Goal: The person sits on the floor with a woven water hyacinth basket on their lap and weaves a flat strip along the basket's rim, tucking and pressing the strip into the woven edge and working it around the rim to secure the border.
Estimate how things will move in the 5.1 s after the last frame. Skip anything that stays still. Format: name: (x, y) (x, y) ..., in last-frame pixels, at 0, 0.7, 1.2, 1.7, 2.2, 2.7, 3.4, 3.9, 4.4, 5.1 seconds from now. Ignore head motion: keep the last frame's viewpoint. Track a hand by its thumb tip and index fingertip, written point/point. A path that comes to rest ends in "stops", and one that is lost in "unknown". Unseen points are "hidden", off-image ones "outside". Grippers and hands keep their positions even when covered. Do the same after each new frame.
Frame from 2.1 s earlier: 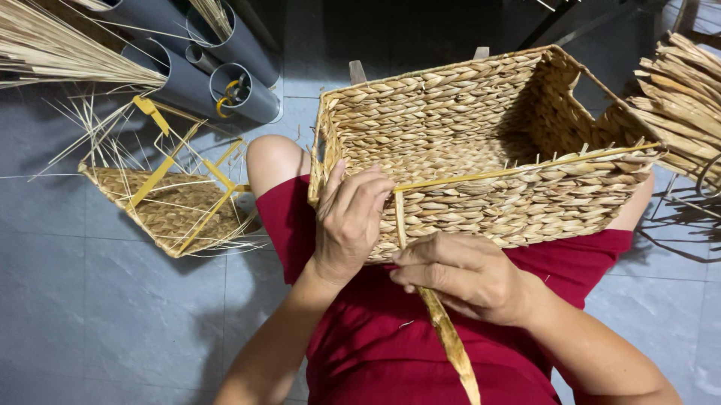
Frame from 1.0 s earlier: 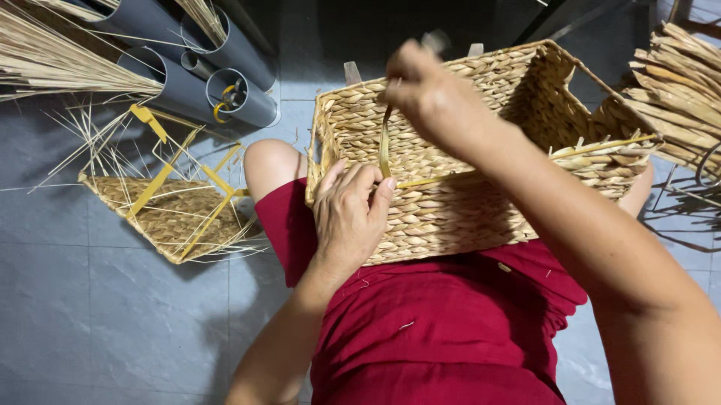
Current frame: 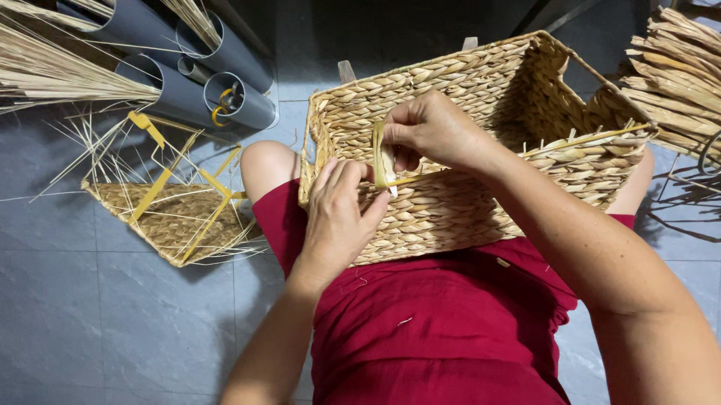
flat yellowish hyacinth strip: (380, 141) (385, 166) (432, 256) (477, 248) (389, 75) (394, 111) (400, 124) (397, 144) (396, 150) (437, 237)
left hand: (386, 192)/(368, 178) (382, 175)/(371, 176) (385, 174)/(376, 177) (381, 192)/(390, 178) (390, 170)/(383, 172) (394, 167)/(382, 171) (404, 183)/(389, 171) (400, 187)/(387, 176) (390, 167)/(383, 171) (394, 168)/(384, 175)
right hand: (380, 130)/(384, 147) (400, 208)/(405, 196) (423, 229)/(402, 213) (466, 230)/(441, 230) (384, 92)/(370, 76) (395, 111)/(381, 103) (405, 102)/(399, 105) (399, 130)/(397, 134) (428, 198)/(421, 174) (428, 216)/(410, 205)

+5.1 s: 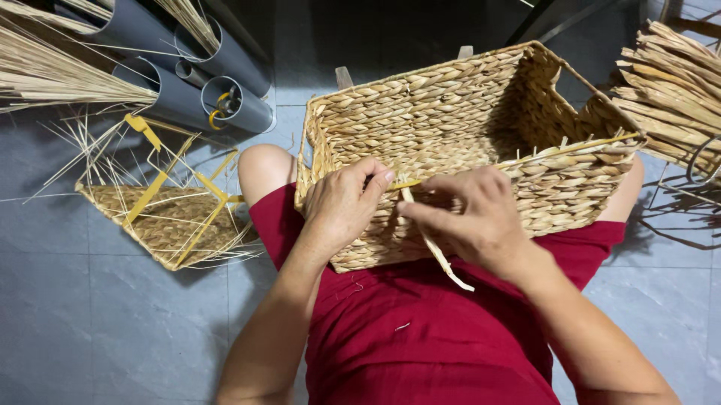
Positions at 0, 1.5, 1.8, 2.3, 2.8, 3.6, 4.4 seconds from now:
flat yellowish hyacinth strip: (431, 242) (402, 124) (401, 144) (397, 158) (401, 162) (449, 239) (392, 120)
left hand: (390, 174)/(380, 180) (401, 185)/(387, 179) (402, 194)/(389, 184) (400, 193)/(381, 173) (395, 180)/(387, 178) (396, 176)/(388, 176) (407, 174)/(395, 178)
right hand: (424, 221)/(406, 210) (407, 105)/(409, 92) (404, 125)/(400, 130) (403, 144)/(399, 147) (431, 199)/(420, 174) (436, 222)/(416, 210) (394, 116)/(375, 97)

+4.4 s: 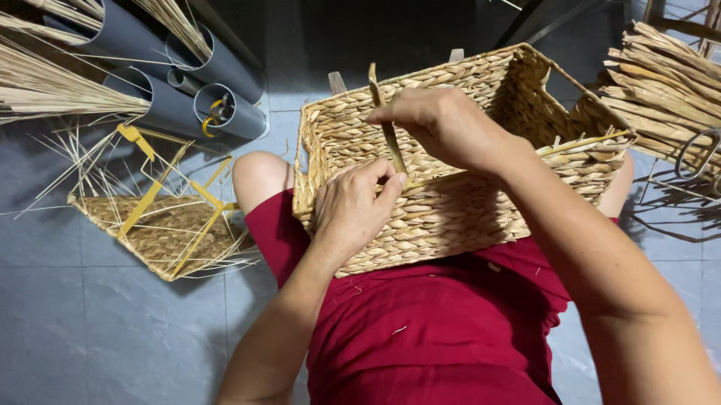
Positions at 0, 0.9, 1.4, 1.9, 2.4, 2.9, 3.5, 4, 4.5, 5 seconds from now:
flat yellowish hyacinth strip: (386, 124) (407, 160) (410, 177) (412, 181) (421, 203) (431, 225) (447, 229) (404, 131) (411, 158) (410, 173)
left hand: (403, 176)/(391, 181) (415, 200)/(397, 184) (401, 206)/(390, 197) (400, 185)/(388, 194) (402, 173)/(394, 183) (402, 170)/(396, 180) (406, 196)/(405, 186) (414, 191)/(398, 177) (416, 193)/(400, 182) (411, 189)/(399, 178)
right hand: (388, 120)/(370, 101) (412, 141)/(405, 138) (415, 164)/(409, 157) (428, 210)/(432, 199) (453, 209)/(421, 193) (444, 214)/(431, 197) (445, 230)/(436, 224) (402, 118)/(397, 76) (415, 142)/(409, 138) (414, 167)/(411, 162)

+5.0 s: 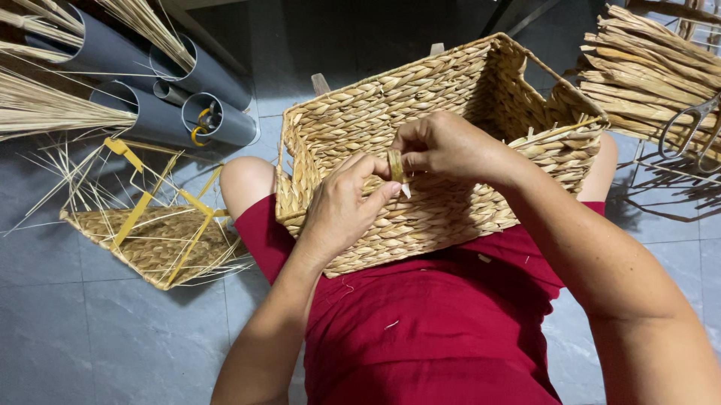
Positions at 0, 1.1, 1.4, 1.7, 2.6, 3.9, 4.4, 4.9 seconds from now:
flat yellowish hyacinth strip: (398, 169) (401, 172) (438, 202) (428, 186) (405, 159) (416, 179) (435, 195) (417, 144)
left hand: (398, 185)/(385, 174) (399, 174)/(388, 178) (399, 179)/(389, 175) (402, 198)/(406, 172) (404, 183)/(395, 177) (400, 180)/(394, 187) (408, 179)/(402, 171) (413, 178)/(401, 179)
right hand: (400, 163)/(397, 158) (413, 198)/(408, 189) (476, 223)/(476, 223) (448, 182)/(447, 180) (409, 148)/(404, 140) (433, 192)/(422, 166) (456, 212)/(463, 209) (413, 120)/(415, 105)

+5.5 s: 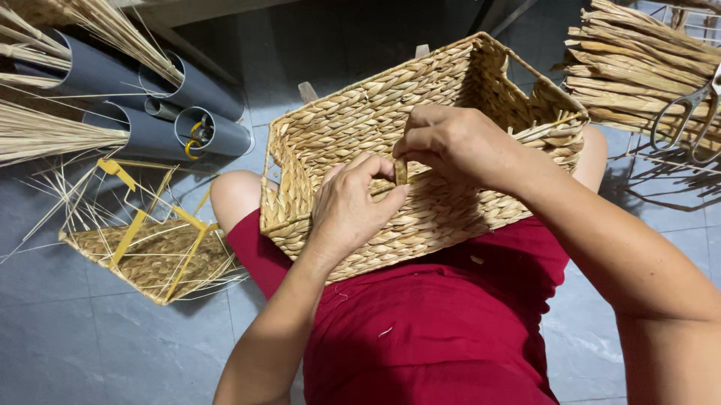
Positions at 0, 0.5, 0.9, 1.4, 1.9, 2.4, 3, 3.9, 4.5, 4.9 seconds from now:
rectangular woven water hyacinth basket: (421, 155) (422, 155) (423, 156) (423, 156) (423, 156) (423, 156) (421, 157) (416, 155) (408, 142) (404, 154)
flat yellowish hyacinth strip: (401, 169) (399, 174) (401, 178) (401, 178) (404, 181) (411, 184) (421, 190) (436, 208) (446, 220) (442, 270)
left hand: (402, 191)/(388, 179) (401, 194)/(379, 176) (403, 194)/(379, 178) (401, 190)/(385, 181) (402, 191)/(386, 179) (408, 173)/(398, 183) (398, 187)/(397, 179) (423, 175)/(416, 170) (424, 213)/(432, 208) (423, 264)/(428, 255)
right hand: (409, 160)/(400, 152) (402, 166)/(398, 156) (402, 172)/(400, 168) (408, 176)/(405, 176) (407, 183)/(409, 183) (423, 196)/(430, 185) (433, 198)/(439, 189) (506, 131)/(503, 127) (623, 128)/(576, 138) (626, 140)/(580, 165)

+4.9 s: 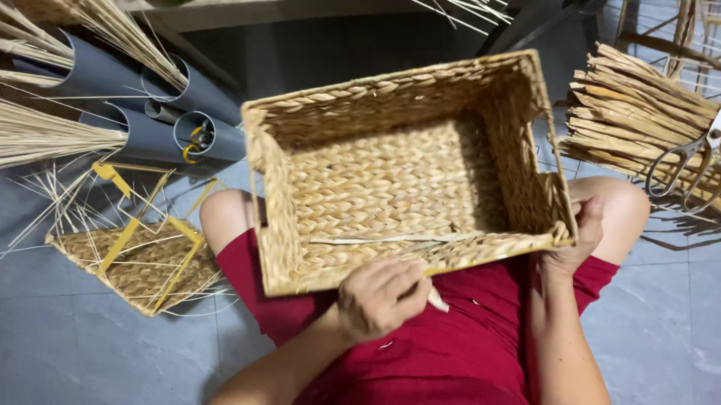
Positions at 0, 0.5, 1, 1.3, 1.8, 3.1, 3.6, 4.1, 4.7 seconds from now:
rectangular woven water hyacinth basket: (406, 178) (403, 183) (406, 185) (408, 181) (393, 162) (385, 166) (391, 160) stops
flat yellowish hyacinth strip: (437, 299) (438, 321) (449, 322) (451, 320) (426, 239) (400, 229) (411, 224) stops
long pale hyacinth strip: (394, 239) (394, 239) (394, 232) (386, 235) (367, 87) (540, 199) (521, 212) (502, 225) (500, 222)
left hand: (419, 291)/(424, 283) (421, 309)/(426, 304) (434, 308)/(434, 307) (435, 305)/(435, 304) (408, 234)/(413, 233) (389, 210)/(381, 209) (387, 205)/(396, 185) (386, 208)/(395, 199) (393, 212)/(397, 199)
right hand: (622, 181)/(576, 201) (594, 182)/(573, 186) (432, 230)/(437, 228) (420, 222)/(427, 218) (434, 148)/(439, 150) (576, 181)/(560, 174) unknown

